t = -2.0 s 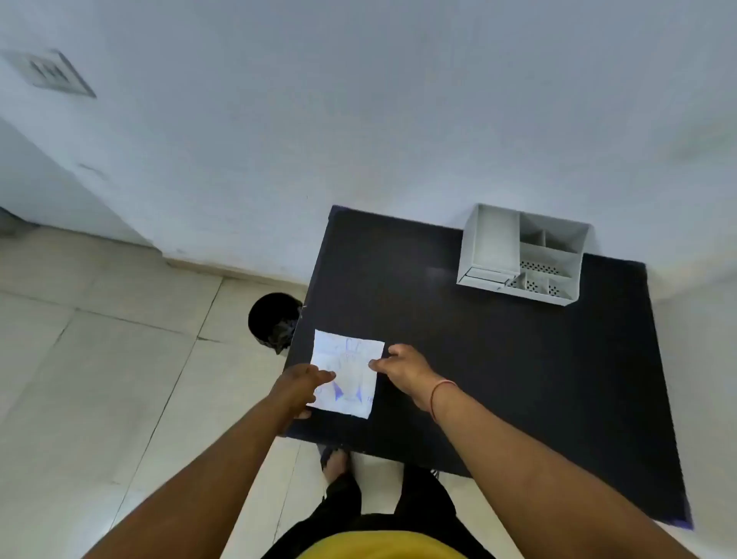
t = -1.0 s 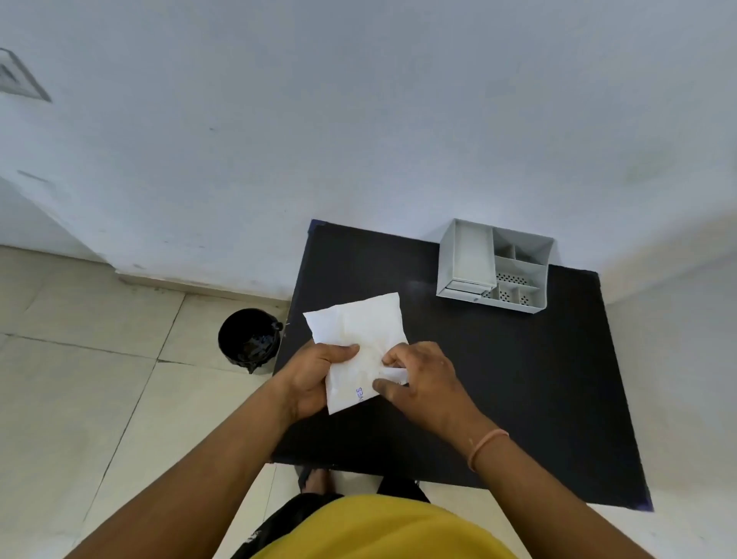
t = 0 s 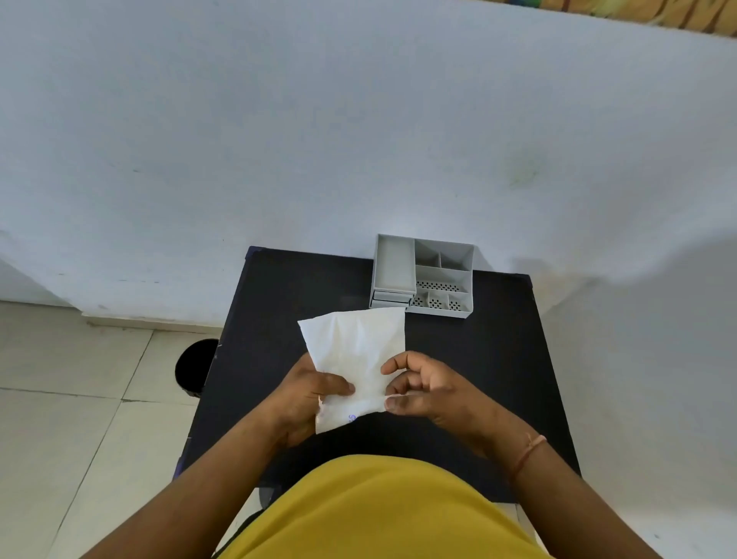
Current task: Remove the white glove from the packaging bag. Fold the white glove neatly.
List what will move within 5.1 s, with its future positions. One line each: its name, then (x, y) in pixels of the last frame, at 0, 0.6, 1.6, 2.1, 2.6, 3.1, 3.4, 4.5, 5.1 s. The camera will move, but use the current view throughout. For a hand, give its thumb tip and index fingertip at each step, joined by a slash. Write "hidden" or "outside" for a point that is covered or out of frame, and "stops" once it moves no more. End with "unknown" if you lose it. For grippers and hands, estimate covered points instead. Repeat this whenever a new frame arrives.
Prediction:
white packaging bag with blue print: (355, 361) (439, 386) (424, 376) (383, 386) (325, 381) (305, 392) (302, 401) (270, 418) (270, 418)
white glove: hidden hidden hidden hidden hidden hidden hidden (327, 344) (342, 313)
left hand: (355, 391)/(356, 351) (419, 366)/(408, 371) (430, 364)/(434, 376) (401, 386)/(396, 398) (285, 365)/(300, 361) (255, 368)/(266, 366) (242, 362)/(255, 368) (310, 309)/(339, 320) (299, 289)/(334, 291)
right hand: (386, 407)/(383, 373) (443, 366)/(450, 335) (479, 379)/(481, 349) (394, 407)/(381, 395) (352, 395)/(337, 365) (328, 382)/(317, 384) (314, 394)/(304, 387) (382, 335)/(365, 335) (368, 328)/(365, 301)

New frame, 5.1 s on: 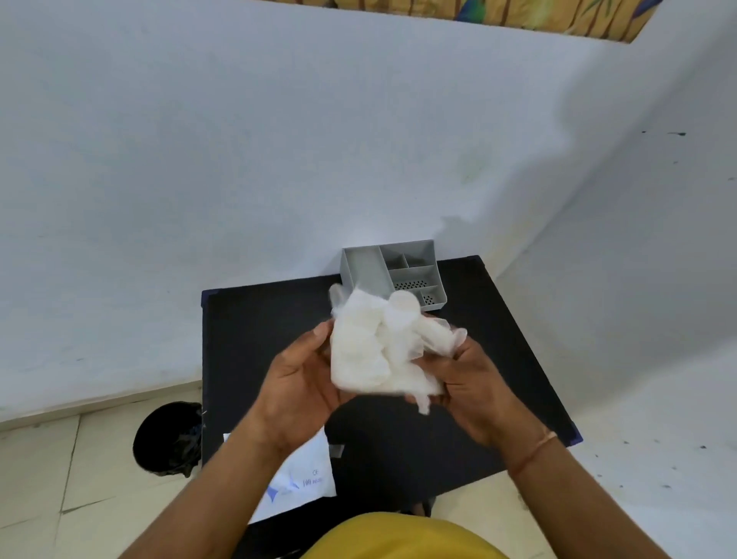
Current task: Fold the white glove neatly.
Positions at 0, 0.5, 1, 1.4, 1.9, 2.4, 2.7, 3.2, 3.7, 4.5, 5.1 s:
white glove: (386, 347) (386, 403) (429, 388) (431, 358) (427, 336) (426, 340) (425, 347) (417, 356) (404, 364) (409, 375) (429, 340)
left hand: (344, 337)/(362, 326) (357, 381)/(373, 368) (418, 351)/(416, 335) (371, 316)/(411, 338) (418, 330)/(408, 317) (407, 328)/(413, 297) (406, 332)/(417, 325) (404, 330)/(416, 315) (414, 315)/(409, 325) (408, 365)/(410, 348) (428, 323)/(422, 327)
right hand: (414, 355)/(405, 330) (442, 355)/(402, 376) (440, 380)/(429, 350) (454, 355)/(455, 351) (482, 295)/(438, 308) (452, 317)/(435, 304) (443, 325)/(433, 333) (427, 349)/(414, 328) (418, 355)/(404, 341) (423, 366)/(409, 363) (436, 342)/(427, 330)

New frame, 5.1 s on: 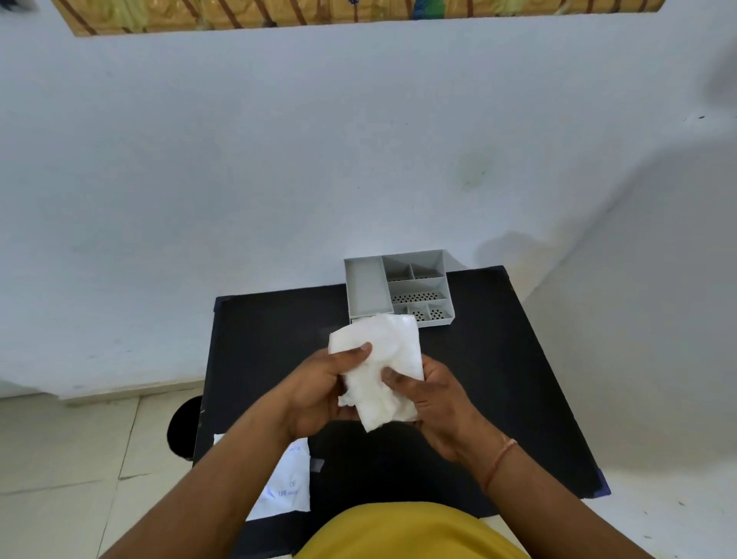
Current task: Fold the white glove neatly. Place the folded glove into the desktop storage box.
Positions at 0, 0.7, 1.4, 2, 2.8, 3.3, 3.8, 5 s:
white glove: (379, 368) (390, 365) (412, 364) (419, 356) (428, 347) (422, 348) (390, 342) (376, 345)
small gray storage box drawer: (371, 326) (371, 326) (371, 326) (371, 326) (375, 322) (374, 344) stops
left hand: (371, 350)/(378, 351) (363, 357)/(382, 344) (408, 374)/(397, 335) (420, 368)/(397, 332) (361, 325)/(367, 323) (371, 362)/(365, 365) (371, 339)/(374, 345) (361, 339)/(356, 327)
right hand: (384, 370)/(381, 355) (395, 353)/(386, 346) (445, 305)/(403, 335) (419, 329)/(414, 337) (425, 350)/(425, 336) (419, 349)/(417, 338) (385, 341)/(386, 332) (382, 348)/(387, 322)

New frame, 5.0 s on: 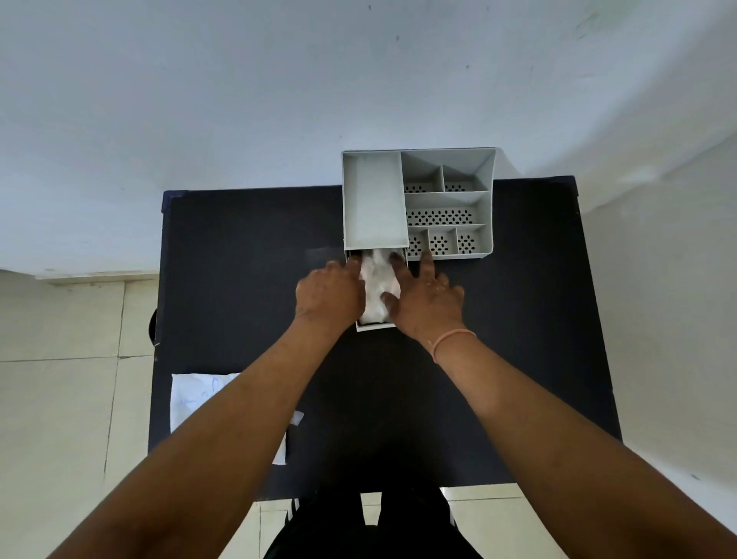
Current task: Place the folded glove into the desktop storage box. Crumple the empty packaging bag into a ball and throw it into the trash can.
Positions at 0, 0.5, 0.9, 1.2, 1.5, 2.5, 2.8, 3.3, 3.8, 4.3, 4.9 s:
white packaging bag with blue print: (205, 401) (205, 401) (205, 401) (205, 401) (205, 401) (205, 401) (205, 401) (205, 401) (205, 401) (225, 423) (152, 399)
small gray storage box drawer: (377, 295) (377, 295) (377, 295) (377, 295) (377, 295) (380, 285) (380, 285) (376, 256) (371, 261) stops
left hand: (357, 280)/(353, 260) (374, 303)/(366, 263) (384, 312)/(368, 268) (370, 333)/(377, 293) (364, 324)/(371, 291) (370, 321)/(368, 299) (373, 317)/(367, 302) (353, 265)/(351, 255) (281, 312)/(273, 305) (211, 413)/(189, 401) (162, 417)/(158, 382)
right hand: (385, 294)/(396, 255) (384, 298)/(387, 255) (391, 301)/(380, 252) (389, 301)/(380, 248) (399, 297)/(379, 249) (409, 338)/(386, 288) (404, 323)/(393, 303) (399, 268)/(400, 247) (325, 310)/(316, 305) (233, 400)/(241, 384) (198, 336)/(186, 341)

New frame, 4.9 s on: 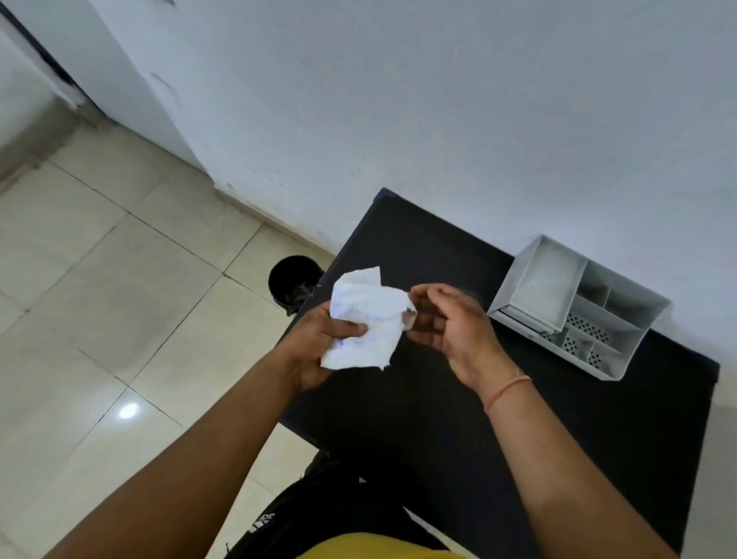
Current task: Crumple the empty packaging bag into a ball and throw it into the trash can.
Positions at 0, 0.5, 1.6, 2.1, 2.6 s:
white packaging bag with blue print: (367, 322) (341, 373) (210, 196) (279, 247) (291, 275)
left hand: (366, 338)/(374, 313) (338, 368)/(349, 354) (192, 201)/(196, 212) (260, 245)/(259, 248) (278, 257)/(276, 263)
right hand: (422, 301)/(408, 299) (347, 362)/(346, 349) (226, 219)/(232, 213) (283, 258)/(285, 256) (297, 282)/(301, 285)

